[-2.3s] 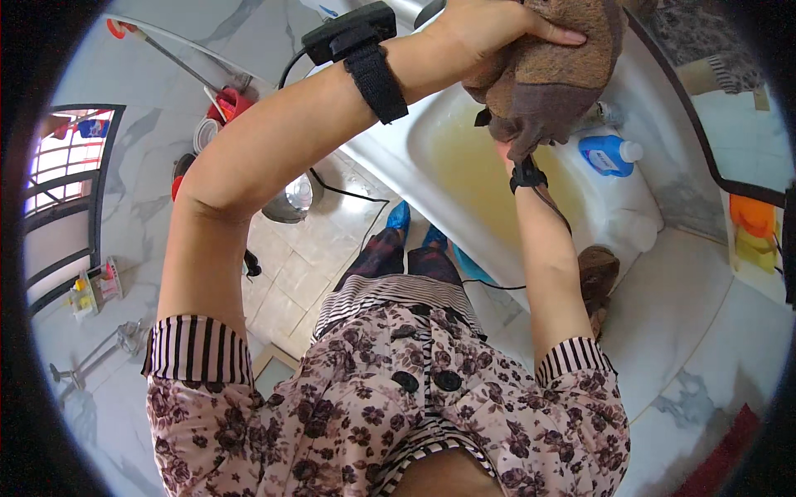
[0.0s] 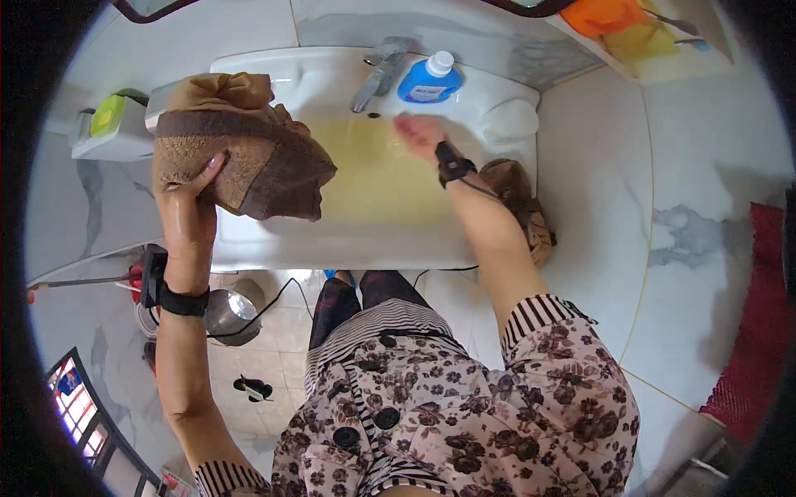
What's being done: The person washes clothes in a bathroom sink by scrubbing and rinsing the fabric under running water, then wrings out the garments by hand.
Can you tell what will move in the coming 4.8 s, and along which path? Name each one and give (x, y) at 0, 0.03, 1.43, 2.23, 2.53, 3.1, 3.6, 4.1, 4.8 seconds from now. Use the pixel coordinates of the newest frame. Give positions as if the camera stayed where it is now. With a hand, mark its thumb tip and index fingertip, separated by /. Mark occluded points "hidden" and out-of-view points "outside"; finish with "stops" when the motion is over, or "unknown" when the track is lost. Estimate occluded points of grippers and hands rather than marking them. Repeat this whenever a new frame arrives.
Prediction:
brown two-tone knit garment: (246, 147) (237, 154) (222, 187) (228, 207) (223, 202) (187, 161) stops
white lidded plastic jar: (511, 121) (511, 121) (511, 121) (511, 121) (511, 121) (511, 121) (511, 121) (468, 41) (487, 98)
left hand: (212, 160)/(188, 131) (212, 161)/(188, 133) (220, 157)/(198, 129) (221, 200)/(214, 168) (223, 182)/(210, 149) (228, 161)/(219, 131) (460, 112)/(497, 71) (468, 63)/(492, 17) (478, 115)/(498, 72)
right hand: (406, 115)/(397, 113) (422, 109)/(413, 106) (377, 131)/(366, 142) (439, 99)/(430, 96) (354, 116)/(339, 123) (306, 108)/(296, 109) (315, 113)/(307, 113) (463, 100)/(456, 101) (491, 95)/(498, 82)

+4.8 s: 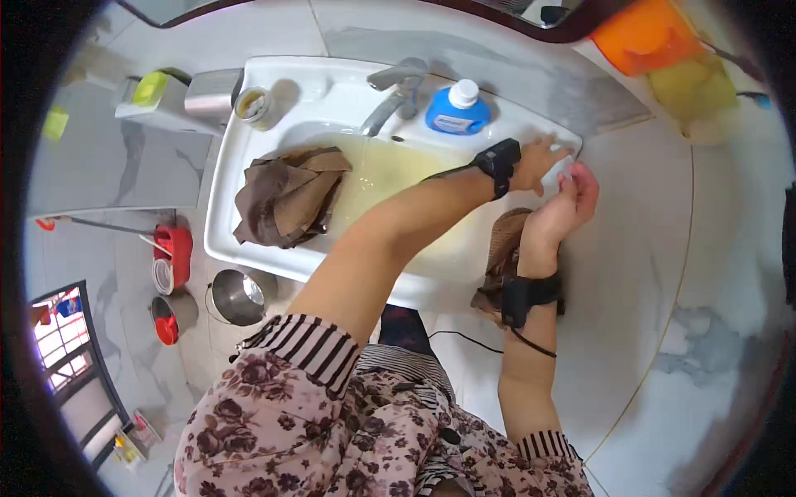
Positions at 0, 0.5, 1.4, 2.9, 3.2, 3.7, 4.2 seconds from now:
brown two-tone knit garment: (289, 196) (289, 196) (289, 196) (327, 199) (330, 194) (294, 224) (226, 241)
left hand: (544, 184)/(571, 149) (393, 211)/(396, 197) (497, 110)/(506, 84) (335, 205)/(329, 158) (313, 216)/(315, 175) (241, 211)/(250, 178) (141, 272)/(150, 263)
right hand: (566, 178)/(574, 168) (408, 168)/(399, 171) (401, 151)/(393, 151) (478, 162)/(485, 156) (429, 184)/(430, 178) (407, 219)/(408, 194) (411, 199)/(413, 189)

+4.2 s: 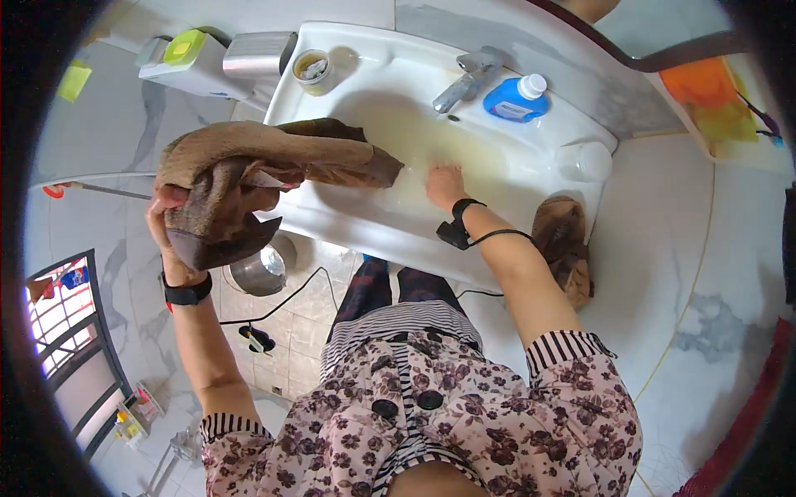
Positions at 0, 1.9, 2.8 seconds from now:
brown two-tone knit garment: (255, 180) (359, 143) (400, 152)
left hand: (171, 193)/(181, 186) (295, 128)/(304, 102) (365, 102)/(381, 103)
right hand: (432, 175)/(435, 166) (407, 131)/(382, 131) (415, 176)/(403, 166)

